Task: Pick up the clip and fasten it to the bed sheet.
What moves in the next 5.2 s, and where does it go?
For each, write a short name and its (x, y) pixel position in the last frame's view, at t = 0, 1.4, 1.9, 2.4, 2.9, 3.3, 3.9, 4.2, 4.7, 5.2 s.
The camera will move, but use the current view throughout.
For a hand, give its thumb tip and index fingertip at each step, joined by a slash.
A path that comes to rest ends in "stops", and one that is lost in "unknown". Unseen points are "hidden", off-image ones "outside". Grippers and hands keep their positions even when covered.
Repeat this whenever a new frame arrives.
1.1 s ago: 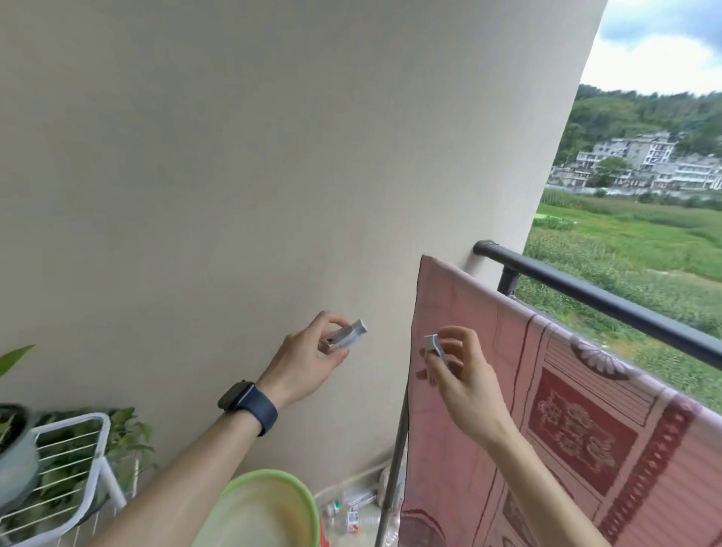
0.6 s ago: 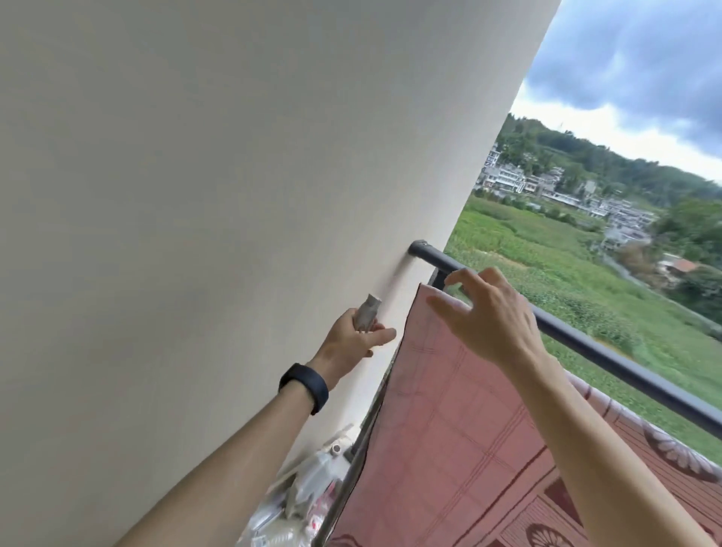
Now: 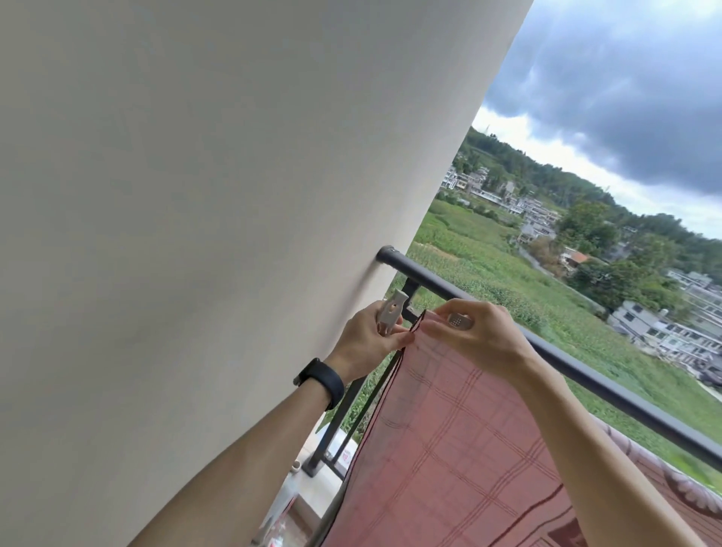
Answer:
gray plastic clip: (391, 311) (406, 328) (406, 327) (406, 327) (406, 327) (406, 327) hidden hidden hidden hidden
gray plastic clip: (458, 321) (451, 319) (406, 474) (370, 529) (338, 524) (337, 510) (335, 491) (292, 526) (292, 540) outside
pink patterned bed sheet: (479, 451) (493, 470) (502, 490) (478, 462) (425, 453) (419, 480) (420, 520) (389, 513) outside outside
left hand: (414, 337)/(398, 326) (404, 333)/(413, 314) (349, 469)/(358, 432) (351, 497)/(350, 479) (323, 458)/(321, 462) (326, 471)/(329, 469) (295, 528)/(305, 532) (287, 525)/(292, 515) outside/(284, 526) outside
right hand: (423, 323)/(428, 319) (421, 314)/(427, 313) (385, 459)/(381, 456) (352, 521)/(351, 510) (321, 523)/(322, 521) (329, 477)/(326, 438) (331, 490)/(328, 474) (292, 523)/(291, 474) (278, 533)/(291, 531) outside/(285, 530)

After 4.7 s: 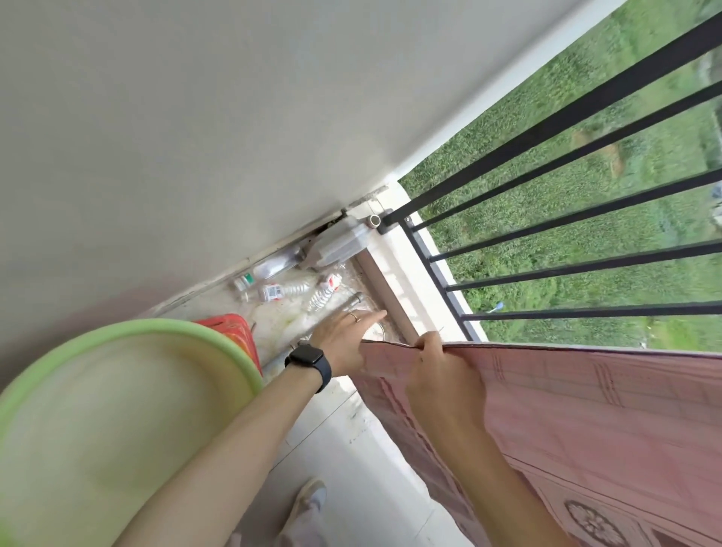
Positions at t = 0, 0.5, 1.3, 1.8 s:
gray plastic clip: (437, 378) (421, 380) (372, 305) (364, 315)
pink patterned bed sheet: (558, 434) (555, 444) (460, 416) (448, 403)
left hand: (359, 351)/(384, 311) (364, 340)/(370, 343) (362, 341)/(368, 345) (355, 337)/(362, 339)
right hand: (408, 353)/(419, 346) (412, 368)/(410, 342) (363, 309)/(373, 302) (361, 322)/(362, 306)

